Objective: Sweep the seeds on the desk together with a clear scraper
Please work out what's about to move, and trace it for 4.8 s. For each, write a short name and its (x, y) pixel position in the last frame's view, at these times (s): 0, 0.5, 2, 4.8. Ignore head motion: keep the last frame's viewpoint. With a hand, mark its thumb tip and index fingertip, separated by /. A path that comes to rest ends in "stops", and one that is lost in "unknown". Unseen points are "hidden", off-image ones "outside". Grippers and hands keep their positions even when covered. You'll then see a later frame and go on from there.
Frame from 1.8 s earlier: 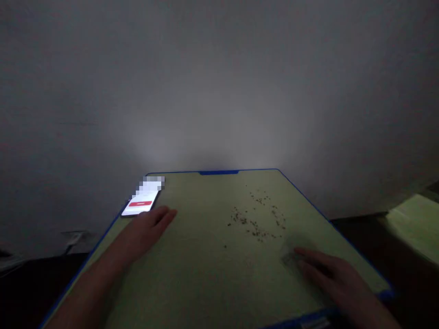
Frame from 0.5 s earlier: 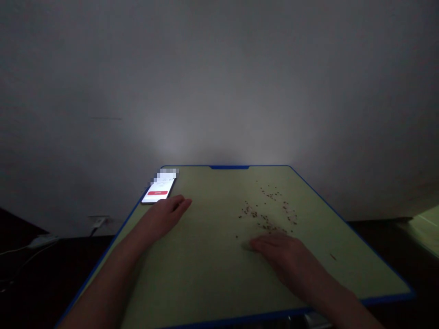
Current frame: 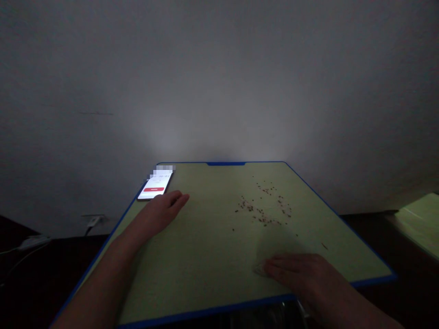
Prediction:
clear plastic scraper: (264, 269) (265, 274) (274, 282) (272, 257)
right hand: (284, 283)/(256, 275) (284, 283)/(280, 303) (280, 279)/(279, 295) (280, 255)/(273, 248)

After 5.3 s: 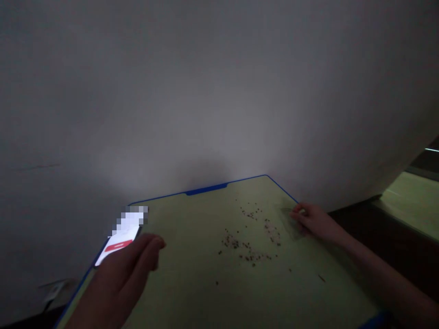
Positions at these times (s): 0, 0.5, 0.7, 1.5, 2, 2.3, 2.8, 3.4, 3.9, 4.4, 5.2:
clear plastic scraper: (294, 222) (257, 204) (244, 201) (200, 227) (208, 231) (228, 247) (215, 254) (222, 247) (229, 258) (217, 275) (243, 272)
small dark seeds: (250, 240) (250, 240) (249, 242) (239, 251) (240, 255) (247, 259) (243, 257) (247, 257) (248, 263) (247, 237) (237, 239)
right hand: (291, 212)/(293, 217) (255, 200)/(257, 199) (243, 199)/(244, 195) (193, 223)/(197, 221) (202, 231)/(207, 231) (223, 237)/(230, 239) (209, 248)/(215, 250) (216, 237)/(221, 240) (222, 251)/(224, 253) (213, 261)/(212, 267) (236, 262)/(243, 268)

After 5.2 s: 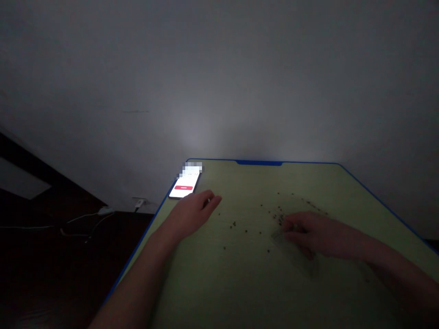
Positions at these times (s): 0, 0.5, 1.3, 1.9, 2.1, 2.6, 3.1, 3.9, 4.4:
clear plastic scraper: (294, 247) (263, 235) (231, 232) (253, 247) (240, 249) (232, 285) outside (338, 225) hidden
small dark seeds: (287, 216) (304, 215) (301, 212) (306, 220) (304, 222) (304, 231) stops
left hand: (221, 199)/(211, 209) (219, 197)/(212, 206) (212, 190)/(206, 202) (213, 191)/(207, 203) (213, 191)/(207, 204) (213, 192)/(207, 204) (214, 193)/(210, 204) (218, 196)/(210, 207) (222, 199)/(213, 210)
right hand: (286, 235)/(293, 243) (258, 221)/(262, 228) (223, 225)/(223, 227) (248, 234)/(253, 240) (234, 236)/(239, 241) (224, 273)/(228, 275) (214, 320)/(220, 321) (341, 216)/(343, 229) unknown

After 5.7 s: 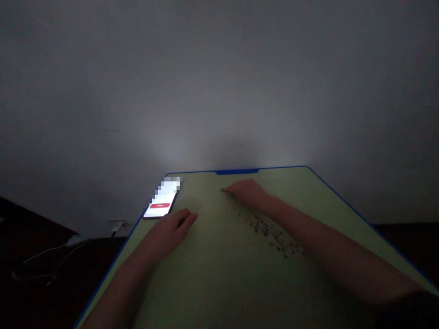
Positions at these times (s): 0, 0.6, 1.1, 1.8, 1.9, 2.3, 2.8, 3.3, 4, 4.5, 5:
clear plastic scraper: (232, 197) (266, 187) (292, 215) (303, 183) (302, 191) (277, 209) (238, 229) (264, 201) (308, 204) (295, 225) (304, 235)
small dark seeds: (272, 234) (274, 235) (277, 236) (277, 237) (277, 237) (280, 239) (278, 248) (284, 238) (284, 238) (282, 239) (286, 245)
right hand: (235, 192)/(229, 193) (267, 182)/(258, 182) (303, 215)/(283, 208) (311, 182)/(301, 177) (310, 189)/(300, 184) (284, 206)/(273, 201) (242, 225)/(234, 228) (269, 193)/(261, 194) (315, 204)/(304, 197) (300, 225)/(288, 219) unknown

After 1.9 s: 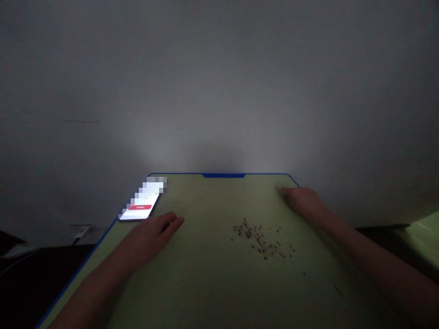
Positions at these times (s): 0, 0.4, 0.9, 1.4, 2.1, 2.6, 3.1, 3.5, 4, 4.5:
clear plastic scraper: (285, 196) (262, 212) (224, 232) (251, 204) (290, 208) (278, 228) (285, 238) (292, 246) (288, 217) (272, 220)
small dark seeds: (260, 240) (264, 241) (262, 250) (267, 241) (267, 241) (265, 242) (269, 247) (265, 244) (265, 242) (262, 241)
right hand: (292, 195)/(283, 190) (268, 210)/(259, 205) (228, 228)/(221, 231) (256, 197)/(248, 198) (295, 208)/(286, 202) (282, 228)/(272, 223) unknown

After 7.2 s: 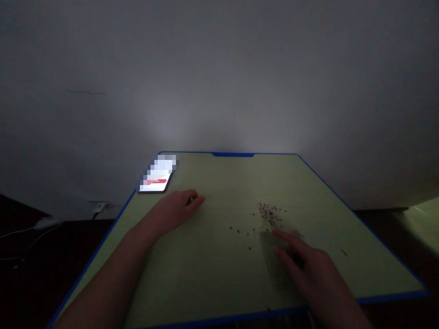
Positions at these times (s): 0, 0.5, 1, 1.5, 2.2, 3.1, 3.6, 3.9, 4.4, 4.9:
clear plastic scraper: (276, 257) (275, 254) (272, 243) (275, 222) (284, 229) (277, 254) (273, 257) (265, 256) (274, 247) (288, 281)
right hand: (279, 248)/(271, 233) (277, 243)/(270, 231) (276, 232)/(269, 221) (274, 213)/(267, 204) (284, 217)/(275, 211) (286, 248)/(272, 238) (284, 249)/(271, 238) (275, 251)/(262, 239) (279, 235)/(270, 224) (300, 284)/(285, 272)

